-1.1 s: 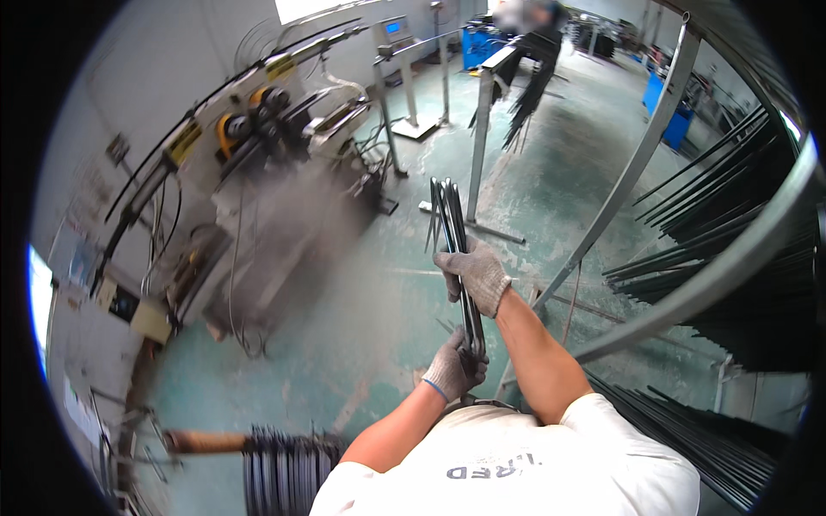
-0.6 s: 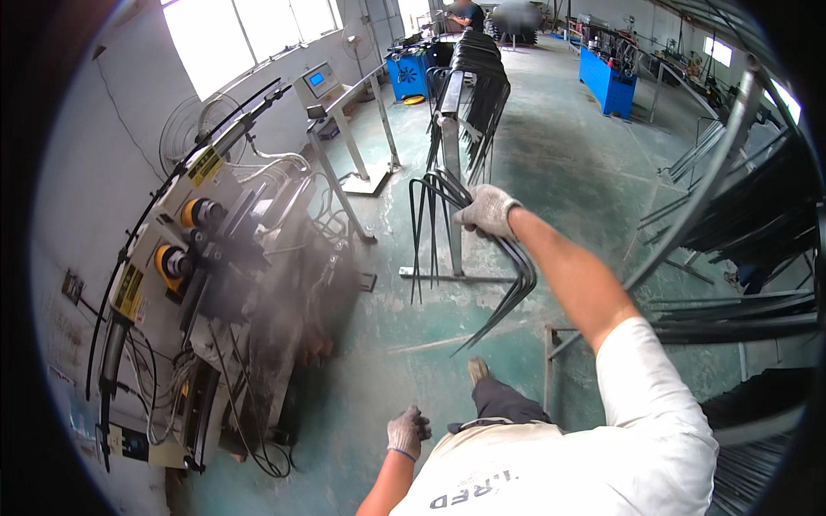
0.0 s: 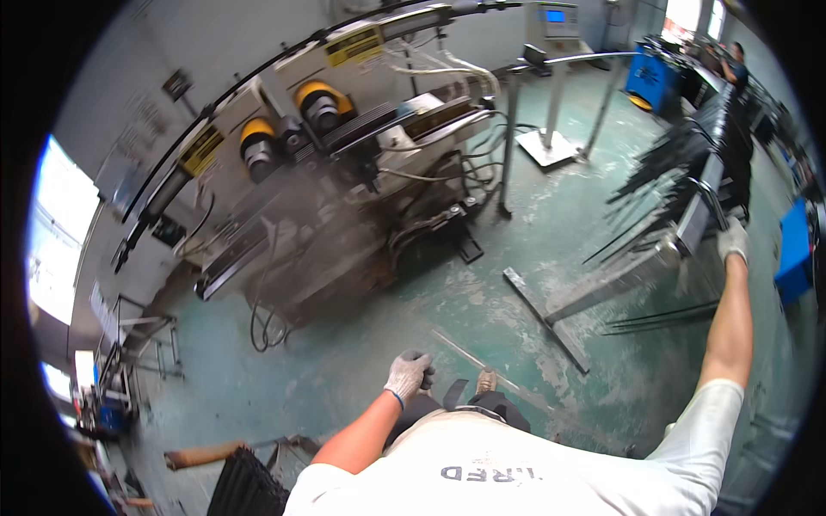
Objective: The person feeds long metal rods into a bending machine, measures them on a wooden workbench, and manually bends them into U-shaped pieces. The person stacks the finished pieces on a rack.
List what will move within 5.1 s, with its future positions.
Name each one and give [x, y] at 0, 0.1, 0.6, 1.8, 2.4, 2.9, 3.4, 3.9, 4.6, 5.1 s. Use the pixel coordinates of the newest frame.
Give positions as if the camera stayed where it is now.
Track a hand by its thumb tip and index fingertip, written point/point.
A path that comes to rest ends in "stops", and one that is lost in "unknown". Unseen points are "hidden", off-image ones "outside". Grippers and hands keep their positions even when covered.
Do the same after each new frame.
bundle of U-shaped black metal rods: [723, 226] [712, 201] hidden hidden hidden hidden hidden hidden hidden hidden
left hand: [424, 361]/[426, 365] [410, 354]/[413, 357] [320, 297]/[321, 299] [242, 223]/[235, 209] [239, 231]/[238, 213] [240, 228]/[239, 211] [244, 226]/[240, 209] [239, 230]/[239, 212] [244, 226]/[238, 210] [247, 211]/[243, 212]
right hand: [715, 223]/[720, 213] [723, 202]/[733, 195] [438, 234]/[439, 229] [337, 200]/[335, 196] [334, 200]/[333, 196] [336, 199]/[337, 195] [337, 200]/[337, 196] [338, 201]/[339, 198] [338, 200]/[340, 197] [384, 237]/[388, 233]

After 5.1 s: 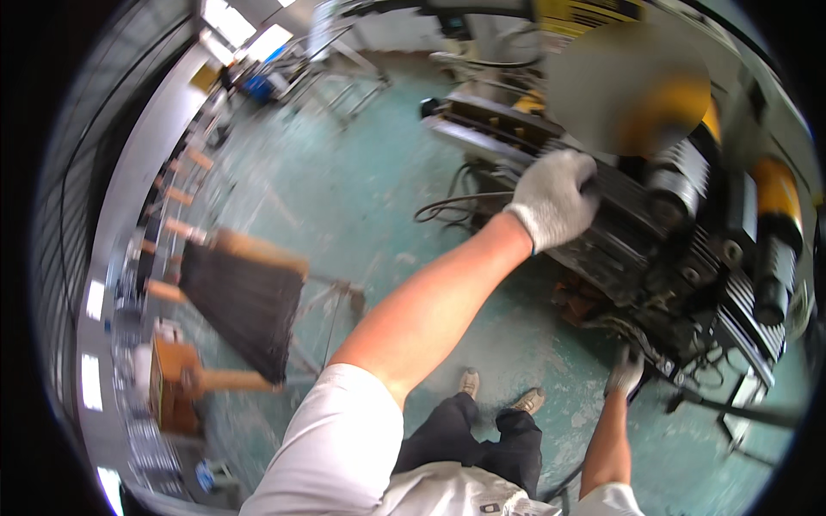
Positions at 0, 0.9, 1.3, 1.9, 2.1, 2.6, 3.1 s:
left hand: [585, 189]/[579, 180] [187, 363]/[188, 368] stops
right hand: [622, 347]/[627, 345] [347, 334]/[355, 323] [279, 300]/[279, 283] [273, 297]/[280, 289] [271, 295]/[281, 285] [261, 296]/[268, 300] [271, 309]/[277, 305]

